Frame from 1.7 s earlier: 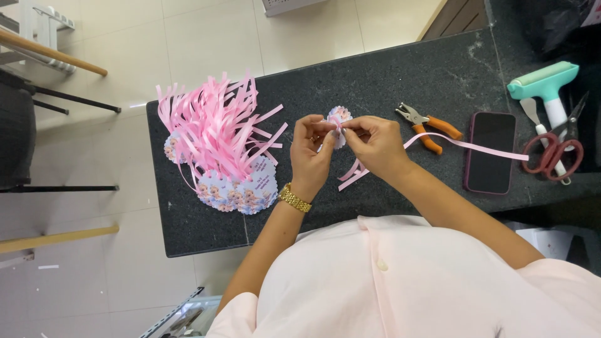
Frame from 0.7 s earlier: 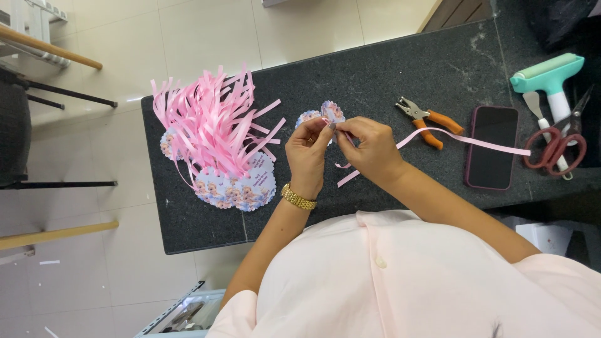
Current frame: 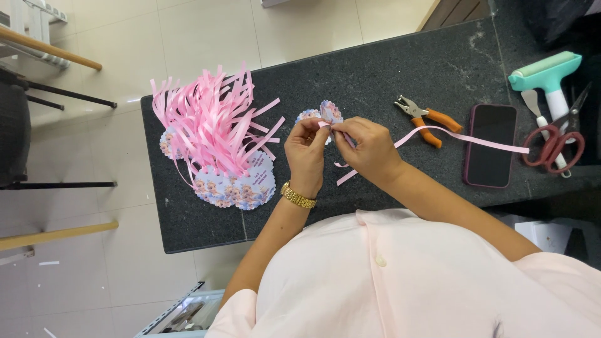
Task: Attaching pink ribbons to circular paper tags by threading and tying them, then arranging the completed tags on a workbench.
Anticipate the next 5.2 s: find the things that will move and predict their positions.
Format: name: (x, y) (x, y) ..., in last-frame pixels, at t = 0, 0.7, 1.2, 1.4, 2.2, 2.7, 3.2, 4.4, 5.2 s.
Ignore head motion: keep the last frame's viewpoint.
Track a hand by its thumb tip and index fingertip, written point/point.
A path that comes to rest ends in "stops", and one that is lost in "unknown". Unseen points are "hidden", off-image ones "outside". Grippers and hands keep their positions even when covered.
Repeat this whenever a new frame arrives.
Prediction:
scalloped round paper tag: (332, 115) (329, 146) (333, 148) (332, 148) (342, 163) (339, 160) (341, 155) (339, 160) (323, 120)
pink ribbon strip: (326, 125) (356, 167) (343, 128) (340, 129) (340, 135) (340, 136) (335, 132) (356, 114) (340, 134)
left hand: (328, 125)/(325, 119) (341, 140)/(343, 133) (340, 128)/(345, 120) (341, 126)/(341, 120) (335, 144)/(335, 141) (341, 142)/(338, 141) (333, 134)/(333, 137) (344, 150)/(336, 136) (340, 137)/(338, 140)
right hand: (335, 130)/(330, 130) (337, 143)/(331, 141) (346, 147)/(333, 135) (346, 147)/(337, 116) (344, 125)/(341, 125) (343, 136)/(346, 142) (340, 129)/(342, 136) (371, 93)/(358, 95) (343, 135)/(340, 131)

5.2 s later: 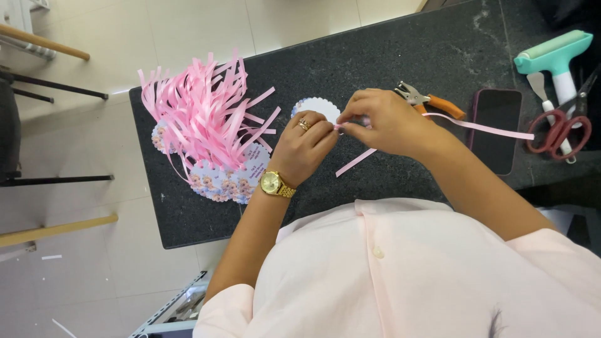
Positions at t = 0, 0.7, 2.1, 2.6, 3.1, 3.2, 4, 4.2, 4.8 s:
scalloped round paper tag: (321, 112) (326, 116) (324, 110) (321, 110) (323, 120) (323, 119) (336, 136) (319, 127) (334, 141)
pink ribbon strip: (340, 126) (353, 131) (350, 130) (356, 140) (347, 131) (335, 119) (344, 98) (367, 122) (352, 122)
left hand: (340, 129)/(338, 132) (334, 124)/(335, 134) (332, 118)/(335, 129) (336, 122)/(335, 131) (325, 120)/(327, 128) (324, 119)/(327, 127) (336, 122)/(335, 113) (333, 123)/(335, 127) (339, 124)/(332, 109)
right hand: (343, 126)/(340, 123) (335, 122)/(337, 127) (351, 100)/(342, 103) (337, 122)/(348, 128) (336, 117)/(335, 115) (339, 122)/(338, 119) (351, 84)/(349, 88) (361, 69)/(357, 99) (348, 126)/(342, 123)

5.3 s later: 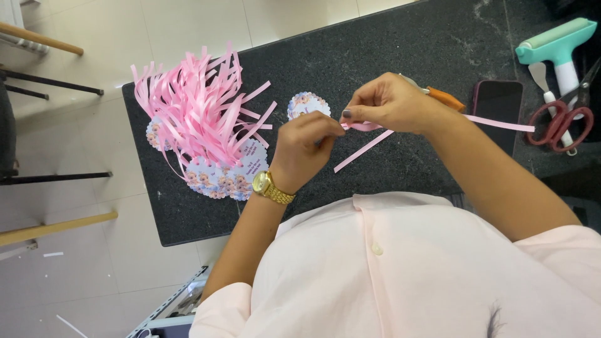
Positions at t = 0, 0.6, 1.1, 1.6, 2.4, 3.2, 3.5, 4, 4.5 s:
scalloped round paper tag: hidden hidden (327, 124) (328, 126) (331, 140) (262, 155) (254, 157) (251, 161) (251, 161)
pink ribbon strip: (357, 126) (350, 131) (344, 135) (348, 114) (332, 119) (244, 95) (238, 118) hidden hidden
pink ribbon strip: (470, 118) (470, 118) (470, 118) (470, 118) (470, 118) (470, 118) (410, 115) (407, 88) (384, 79)
left hand: (340, 130)/(345, 130) (332, 129)/(338, 140) (325, 120)/(327, 123) (326, 124)/(328, 127) (336, 131)/(328, 114) (261, 149)/(243, 108) (242, 144)/(223, 126) (388, 123)/(391, 76) (367, 62)/(383, 64)
right hand: (346, 119)/(345, 125) (343, 128)/(350, 136) (334, 125)/(335, 108) (357, 111)/(350, 105) (333, 109)/(338, 113) (395, 101)/(380, 104) (419, 117)/(408, 110) (391, 96)/(411, 116) (378, 35)/(360, 44)

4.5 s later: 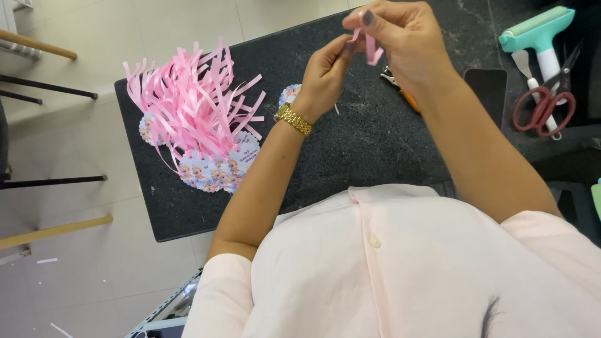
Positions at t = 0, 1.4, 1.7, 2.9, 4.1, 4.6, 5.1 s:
pink ribbon strip: (362, 38) (374, 125) (384, 128) (342, 113) (344, 104) (345, 102) (347, 85)
scalloped round paper tag: (291, 96) (308, 105) (308, 107) (321, 116) (338, 118) stops
left hand: (354, 45)/(370, 47) (307, 123)/(300, 89) (300, 129)/(299, 94) (330, 136)/(312, 109) (333, 99)/(330, 95) (337, 93)/(337, 95) (348, 87)/(345, 94)
right hand: (362, 13)/(346, 26) (365, 115)/(358, 110) (368, 122)/(360, 119) (336, 109)/(332, 104) (334, 104)/(327, 103) (335, 98)/(324, 95) (340, 88)/(341, 85)

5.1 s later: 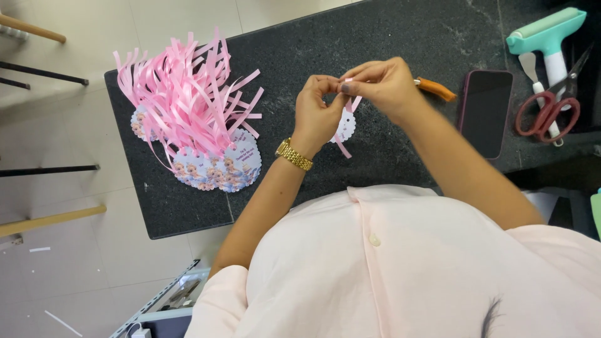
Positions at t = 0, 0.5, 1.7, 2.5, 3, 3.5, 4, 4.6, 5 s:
pink ribbon strip: (351, 96) (345, 104) (417, 124) (323, 113) (326, 115) (330, 125) (316, 109) (316, 110) (322, 110)
scalloped round paper tag: (344, 125) (344, 125) (339, 123) (314, 121) (324, 126) (317, 116) (317, 114) (316, 109) (319, 118)
left hand: (349, 89)/(346, 96) (346, 82)/(344, 90) (338, 145)/(331, 110) (324, 126)/(316, 110) (321, 120)/(320, 114) (317, 117)/(319, 118) (317, 113)/(313, 109) (319, 112)/(312, 105) (319, 115)/(320, 108)
right hand: (341, 90)/(343, 87) (342, 81)/(341, 70) (353, 126)/(350, 126) (323, 110)/(322, 108) (326, 113)/(325, 113) (327, 110)/(323, 112) (327, 114)/(321, 107) (325, 114)/(319, 109) (330, 112)/(323, 115)

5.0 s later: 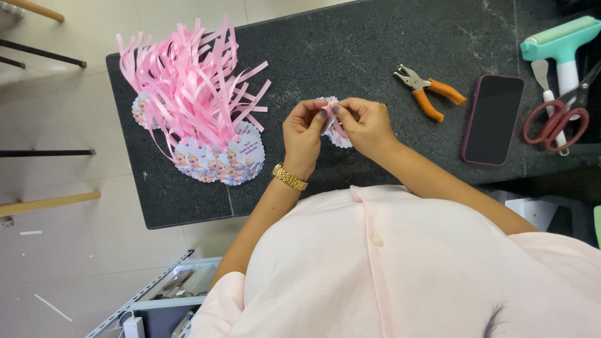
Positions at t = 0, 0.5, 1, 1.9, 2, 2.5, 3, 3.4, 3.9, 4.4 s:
pink ribbon strip: (331, 106) (331, 114) (333, 112) (331, 97) (339, 105) (332, 84) (340, 88) (332, 85) (358, 101) (357, 90)
scalloped round paper tag: (330, 115) (329, 122) (333, 108) (320, 116) (321, 106) (327, 106) (334, 110) (342, 109) (333, 127) (355, 126)
left hand: (327, 111)/(328, 104) (327, 113)/(332, 107) (333, 113)/(330, 110) (319, 91)/(338, 83) (327, 78)/(339, 77) (330, 88)/(346, 81) (341, 86)/(347, 85) (329, 83)/(338, 76) (338, 105)/(354, 97) (354, 103)/(354, 102)
right hand: (339, 108)/(331, 111) (336, 115)/(334, 115) (337, 113)/(337, 114) (335, 107)/(330, 87) (332, 102)/(334, 87) (351, 92)/(338, 89) (358, 86)/(344, 88) (354, 108)/(345, 112) (356, 102)/(355, 102) (353, 93)/(352, 94)

